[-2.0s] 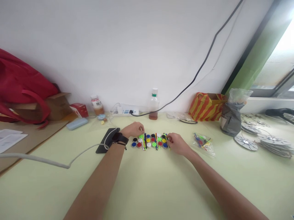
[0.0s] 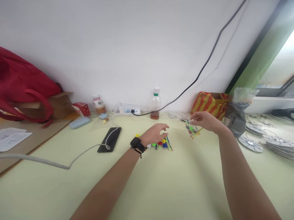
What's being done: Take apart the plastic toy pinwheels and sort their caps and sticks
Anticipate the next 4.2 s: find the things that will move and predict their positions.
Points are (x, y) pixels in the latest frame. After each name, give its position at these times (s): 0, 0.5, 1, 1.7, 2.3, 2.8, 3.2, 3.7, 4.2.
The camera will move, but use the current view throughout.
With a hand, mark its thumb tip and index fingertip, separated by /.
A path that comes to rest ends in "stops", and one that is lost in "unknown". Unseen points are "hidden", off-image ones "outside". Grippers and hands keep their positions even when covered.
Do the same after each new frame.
clear plastic bag: (192, 126) (194, 121) (212, 117) (182, 116) stops
yellow cap: hidden hidden (190, 143) (190, 143) (184, 140) (180, 137) (177, 135) (177, 135) (175, 132)
yellow stick: hidden hidden (193, 145) (193, 145) (186, 141) (180, 137) (175, 135) (176, 135) (174, 131)
left hand: (168, 134)/(170, 129) (176, 143)/(178, 134) (177, 144)/(179, 136) (173, 138)/(174, 133) (166, 133)/(167, 130) (164, 136)/(163, 135) (164, 136)/(163, 136) (168, 148)/(167, 136) (176, 138)/(177, 131)
right hand: (190, 123)/(192, 122) (197, 117)/(198, 113) (223, 114)/(218, 112) (190, 127)/(191, 129) (190, 143)/(187, 141) (183, 135)/(182, 136) (179, 138)/(177, 136) (178, 137)/(177, 136) (177, 136)/(177, 135)

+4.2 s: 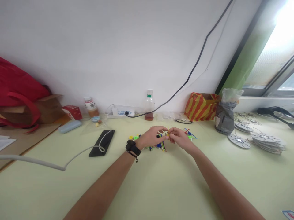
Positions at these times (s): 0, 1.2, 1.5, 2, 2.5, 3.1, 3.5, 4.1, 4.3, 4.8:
yellow stick: (164, 132) (179, 138) stops
black cap: hidden hidden (185, 134) (171, 128) (173, 130) (171, 133) (170, 135) stops
black stick: hidden (182, 137) (184, 133) (172, 127) (173, 132) (176, 136) stops
green cap: (190, 137) hidden hidden hidden hidden hidden hidden (183, 130) (175, 130) hidden
green stick: hidden hidden hidden hidden hidden hidden hidden (183, 131) (176, 129) (178, 132)
left hand: (168, 138)/(169, 132) (167, 142)/(168, 137) (167, 145)/(168, 137) (173, 132)/(173, 128) (173, 134)/(173, 132) (172, 137)/(173, 135) (173, 138)/(172, 136) (171, 136)/(171, 131) (176, 134)/(177, 128) (172, 142)/(171, 139)
right hand: (170, 136)/(170, 135) (185, 138)/(184, 136) (187, 133)/(187, 133) (173, 128)/(173, 129) (176, 133)/(175, 133) (175, 139)/(174, 138) (188, 135)/(187, 135) (185, 130)/(185, 131) (177, 131)/(177, 131) (176, 132)/(174, 131)

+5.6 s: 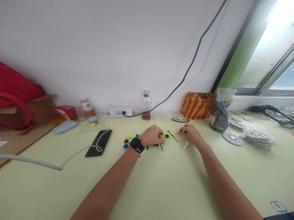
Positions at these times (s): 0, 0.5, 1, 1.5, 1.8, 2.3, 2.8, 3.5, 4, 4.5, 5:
red cap: (181, 131) (181, 125) (171, 130) (170, 140) stops
red stick: (180, 132) (182, 125) (172, 129) (175, 133) (175, 135) (175, 135) (175, 135) (175, 135) (175, 135) hidden hidden
white cap: (187, 144) (187, 144) (187, 144) (187, 144) (187, 144) (183, 135) (172, 132) (167, 142) (166, 144) stops
white stick: (185, 147) (185, 147) (185, 147) (185, 147) (185, 147) (182, 134) (172, 130) (178, 130) (177, 134) hidden hidden
blue cap: (186, 131) hidden hidden hidden hidden hidden hidden hidden (188, 128) (171, 131) (168, 133)
blue stick: hidden hidden hidden hidden hidden hidden hidden hidden (186, 127) (172, 129) (174, 126)
left hand: (165, 142)/(163, 137) (168, 136)/(167, 132) (172, 134)/(173, 132) (172, 145)/(173, 144) (172, 142)/(173, 141) (166, 143)/(165, 136) (174, 133)/(174, 130) (169, 148)/(169, 147) (171, 136)/(172, 132) (172, 133)/(173, 130) (172, 138)/(170, 137)
right hand: (183, 132)/(180, 132) (180, 126)/(179, 126) (174, 132)/(172, 131) (176, 134)/(174, 129) (187, 139)/(184, 139) (181, 136)/(183, 138) (173, 133)/(173, 132) (181, 131)/(178, 129) (182, 127)/(181, 127) (172, 131)/(171, 129) (177, 130)/(173, 129)

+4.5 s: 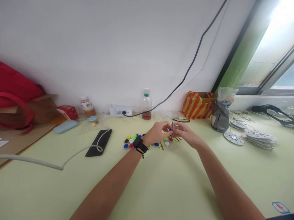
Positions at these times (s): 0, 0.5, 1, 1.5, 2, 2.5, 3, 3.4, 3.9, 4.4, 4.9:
blue cap: (172, 130) (168, 133) (172, 145) (171, 145) stops
blue stick: (172, 128) (174, 126) (176, 130) (174, 133) (172, 133) hidden hidden hidden hidden hidden (173, 137)
left hand: (173, 132)/(173, 130) (173, 138)/(170, 136) (174, 149)/(175, 148) (175, 142)/(176, 139) (139, 139)/(139, 131) (142, 143)/(143, 134) stops
right hand: (172, 131)/(172, 129) (177, 130)/(173, 128) (180, 134)/(176, 132) (176, 135)/(175, 137) (168, 134)/(166, 130) (160, 139)/(158, 132) (165, 136)/(163, 128) (165, 136)/(162, 130) (167, 137)/(166, 139) (172, 138)/(169, 135) (171, 144)/(168, 133)

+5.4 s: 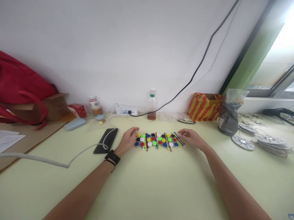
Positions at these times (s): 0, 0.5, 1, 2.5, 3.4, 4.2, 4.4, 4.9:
left hand: (138, 130)/(141, 129) (142, 135)/(143, 134) (143, 136)/(145, 134) (145, 136)/(148, 133) (155, 167)/(157, 169) (156, 200)/(146, 180) (147, 214)/(143, 185) (154, 192)/(147, 178)
right hand: (179, 136)/(178, 135) (179, 139)/(178, 138) (180, 138)/(178, 138) (180, 136)/(181, 139) (180, 138)/(181, 140) (173, 145)/(175, 147) (175, 143)/(176, 145) (171, 147)/(172, 149)

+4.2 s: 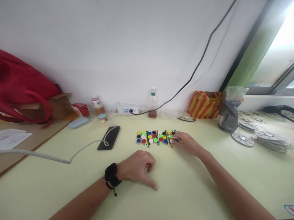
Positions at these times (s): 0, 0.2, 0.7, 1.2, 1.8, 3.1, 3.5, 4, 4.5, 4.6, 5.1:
white cap: (172, 141) (172, 141) (172, 141) (157, 155) (157, 157) (159, 161) (159, 161) (158, 159) stops
white stick: hidden hidden hidden (160, 148) (153, 154) (153, 159) (153, 158) (152, 158) (153, 159) (153, 159) (155, 155)
left hand: (157, 191)/(147, 173) (148, 202)/(145, 178) (155, 184)/(148, 171) (157, 163)/(157, 155) (159, 160)/(159, 157) (159, 161)/(159, 162) (159, 160)/(158, 162) (158, 162)/(159, 160) (158, 160)/(159, 158) (158, 159)/(158, 157) (158, 160)/(161, 156)
right hand: (173, 141)/(175, 144) (175, 139)/(176, 142) (171, 142)/(172, 145) (165, 145)/(163, 150) (159, 159)/(161, 156) (162, 160)/(163, 158) (161, 160)/(162, 159) (161, 160)/(162, 159) (160, 157)/(162, 157) stops

